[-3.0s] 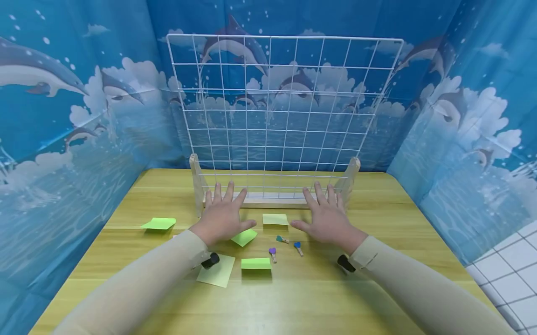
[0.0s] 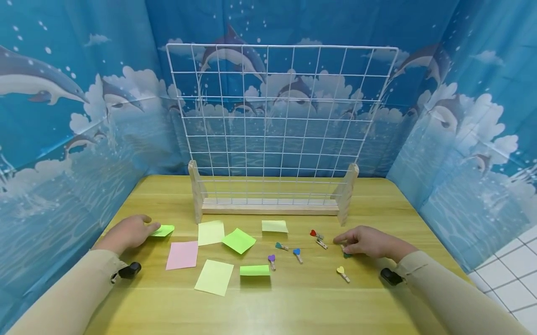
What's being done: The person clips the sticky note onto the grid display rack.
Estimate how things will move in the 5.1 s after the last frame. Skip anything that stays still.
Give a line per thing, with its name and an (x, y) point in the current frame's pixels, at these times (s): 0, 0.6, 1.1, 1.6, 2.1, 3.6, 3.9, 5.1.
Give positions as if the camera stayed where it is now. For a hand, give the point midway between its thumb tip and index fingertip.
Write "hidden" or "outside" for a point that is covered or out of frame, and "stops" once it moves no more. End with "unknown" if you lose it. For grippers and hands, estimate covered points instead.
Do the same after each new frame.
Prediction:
bright green sticky note: (161, 231) (159, 235) (158, 235) (157, 236) (159, 236) (204, 173) (211, 162) (220, 149)
left hand: (162, 222) (163, 224) (163, 225) (161, 225) (162, 223) (204, 164) (211, 152) (219, 135)

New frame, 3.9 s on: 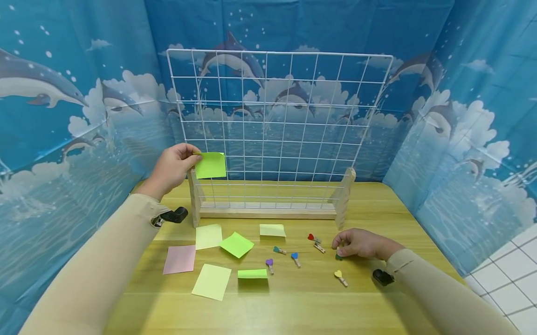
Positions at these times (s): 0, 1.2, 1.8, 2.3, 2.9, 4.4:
bright green sticky note: (211, 166) (219, 153) stops
dark green heart clothespin: (338, 255) (338, 255) (341, 255) (337, 251) (336, 234) (273, 179)
left hand: (210, 156) (218, 138) stops
right hand: (343, 252) (344, 253) (346, 252) (346, 254) (336, 240) (286, 179)

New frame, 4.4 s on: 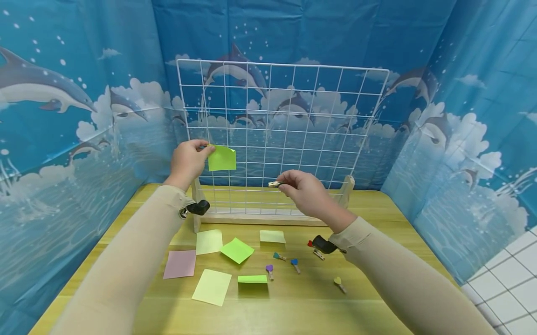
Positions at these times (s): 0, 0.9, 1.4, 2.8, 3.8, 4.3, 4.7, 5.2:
dark green heart clothespin: (275, 184) (239, 151) (234, 147) (233, 144) stops
right hand: (287, 185) (250, 152) (243, 147) (244, 145) (239, 139) (238, 141) (236, 141) (240, 144)

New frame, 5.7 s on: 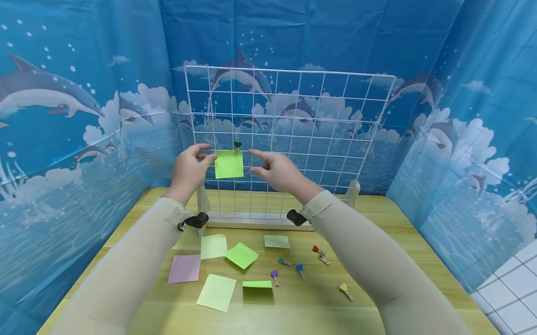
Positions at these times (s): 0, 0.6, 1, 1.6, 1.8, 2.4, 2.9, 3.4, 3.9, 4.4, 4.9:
left hand: (222, 149) (218, 159) (214, 173) (210, 193) (210, 200) (211, 217) (204, 237) (197, 253) (192, 262) stops
right hand: (256, 160) (281, 176) (296, 189) (311, 208) (315, 215) (320, 231) (322, 241) (324, 249) (326, 251) unknown

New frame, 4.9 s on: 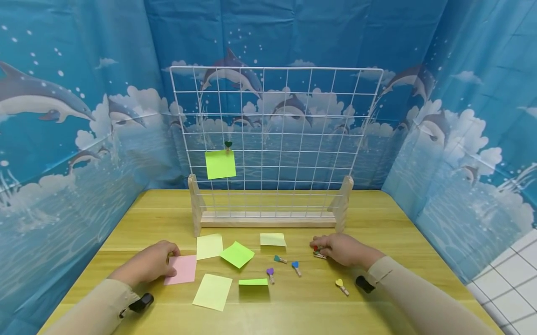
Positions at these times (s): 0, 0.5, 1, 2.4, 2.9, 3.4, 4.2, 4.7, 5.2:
pink sticky note: (180, 270) (180, 270) (180, 269) (191, 242) (204, 226) (219, 202) (242, 178) (248, 170) (251, 167)
left hand: (186, 266) (185, 263) (184, 259) (193, 231) (205, 215) (220, 190) (243, 162) (249, 153) (252, 150)
right hand: (322, 249) (324, 246) (326, 243) (329, 244) (327, 242) (325, 241) (326, 239) (325, 236) (322, 238)

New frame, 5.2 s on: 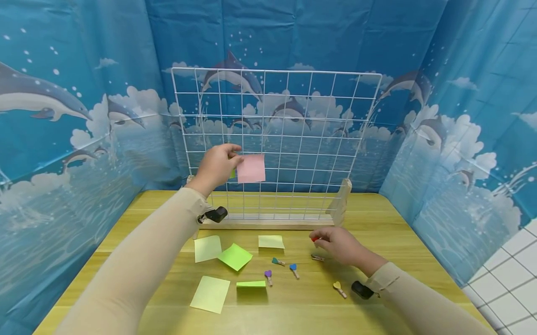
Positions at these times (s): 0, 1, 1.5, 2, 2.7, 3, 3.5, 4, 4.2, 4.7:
red heart clothespin: (315, 241) (303, 225) (298, 219) (290, 193) (268, 162) (263, 155) (261, 151) stops
right hand: (320, 240) (311, 224) (307, 216) (300, 190) (280, 161) (274, 153) (273, 149) (270, 149) stops

